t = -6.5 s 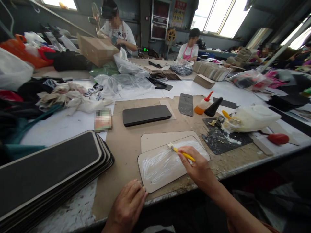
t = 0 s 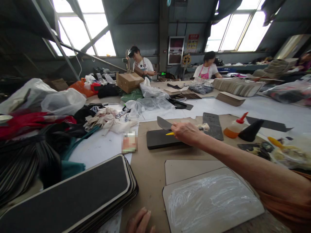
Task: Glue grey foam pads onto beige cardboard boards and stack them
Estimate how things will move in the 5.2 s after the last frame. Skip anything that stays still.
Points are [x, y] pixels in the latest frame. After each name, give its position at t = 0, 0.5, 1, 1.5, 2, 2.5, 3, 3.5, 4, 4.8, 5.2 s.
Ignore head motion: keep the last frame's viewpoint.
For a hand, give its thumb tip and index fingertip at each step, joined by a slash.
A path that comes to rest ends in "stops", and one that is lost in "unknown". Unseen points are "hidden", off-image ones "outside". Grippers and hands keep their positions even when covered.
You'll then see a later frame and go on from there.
yellow-handled glue brush: [187, 131] [246, 207] outside outside outside [252, 189] [251, 190] [247, 186] [247, 186] [282, 208] [276, 219]
beige cardboard board: [211, 202] [211, 202] [211, 202] [211, 202] [211, 202] [211, 202] [211, 202] [211, 202] [211, 202] [203, 206] [196, 212]
grey foam pad: [179, 125] [224, 184] [253, 211] [240, 206] [226, 218] [210, 208] [208, 207] [210, 201] [209, 203] [212, 211] [203, 215]
right hand: [176, 131]/[175, 133] [218, 203]/[216, 209] [279, 175]/[277, 188] [262, 184]/[263, 195] [264, 195]/[274, 203] [243, 188]/[244, 191] [242, 187]/[245, 192] [241, 187]/[244, 192] [240, 187]/[244, 190] [243, 187]/[252, 194] [236, 196]/[249, 206]

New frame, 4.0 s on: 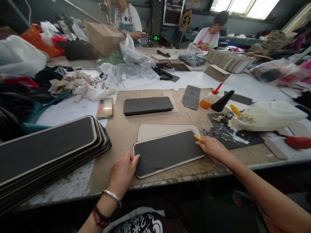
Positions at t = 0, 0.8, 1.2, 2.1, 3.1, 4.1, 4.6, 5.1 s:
yellow-handled glue brush: [203, 142] [218, 151] [212, 158] [210, 157] [212, 159] [149, 129] [105, 130] [159, 123]
beige cardboard board: [169, 152] [167, 155] [161, 159] [165, 156] [161, 159] [81, 137] [33, 149] [22, 159]
grey foam pad: [169, 152] [167, 155] [161, 159] [165, 155] [161, 159] [83, 136] [34, 148] [22, 158]
left hand: [137, 156]/[133, 164] [135, 156]/[131, 160] [129, 159]/[124, 169] [135, 169]/[123, 161] [130, 158]/[126, 156] outside outside [91, 177]/[95, 176]
right hand: [197, 142]/[200, 145] [198, 141]/[203, 145] [192, 148]/[198, 153] [190, 148]/[201, 154] [192, 148]/[198, 153] [112, 119]/[129, 123] [82, 127]/[88, 131] [147, 106]/[152, 120]

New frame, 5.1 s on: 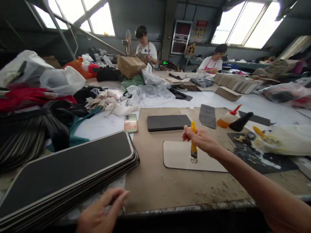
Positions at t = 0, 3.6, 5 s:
yellow-handled glue brush: [194, 142] [226, 155] [252, 172]
beige cardboard board: [195, 157] [203, 162] [200, 163]
left hand: [136, 193]/[135, 192] [174, 183]/[177, 178] [174, 185]/[175, 180]
right hand: [183, 127]/[183, 139] [223, 149]/[221, 148] [251, 169]/[249, 170]

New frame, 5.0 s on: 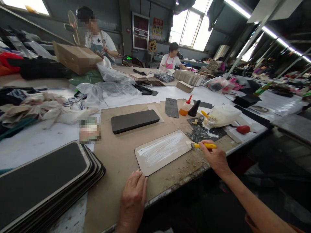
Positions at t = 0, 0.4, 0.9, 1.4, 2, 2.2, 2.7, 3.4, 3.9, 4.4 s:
yellow-handled glue brush: [201, 146] [198, 138] [163, 157] [166, 178] [197, 147] [184, 138] [186, 158] [210, 143] [198, 137] [186, 131]
left hand: [145, 181]/[146, 175] [145, 182]/[145, 176] [142, 184]/[146, 174] [143, 186]/[145, 177] [150, 177]/[145, 170] [149, 178]/[146, 171] [149, 179]/[146, 172] [147, 178]/[146, 172] [126, 191]/[129, 191] [118, 205]/[122, 201]
right hand: [200, 143]/[200, 144] [196, 139]/[195, 139] [162, 159]/[158, 157] [167, 182]/[161, 181] [194, 147]/[192, 146] [185, 135]/[182, 137] [188, 158]/[184, 158] [210, 141]/[208, 142] unknown

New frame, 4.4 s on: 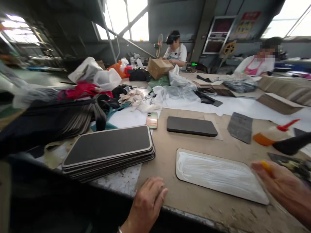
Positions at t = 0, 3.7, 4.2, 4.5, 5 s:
yellow-handled glue brush: [270, 170] [209, 132] [228, 136] [273, 217] outside
grey foam pad: [191, 126] [192, 123] [202, 123] [213, 166] [224, 193]
right hand: [249, 166]/[253, 171] [200, 130]/[197, 132] [214, 134]/[211, 137] [245, 196]/[235, 189] [277, 224]/outside

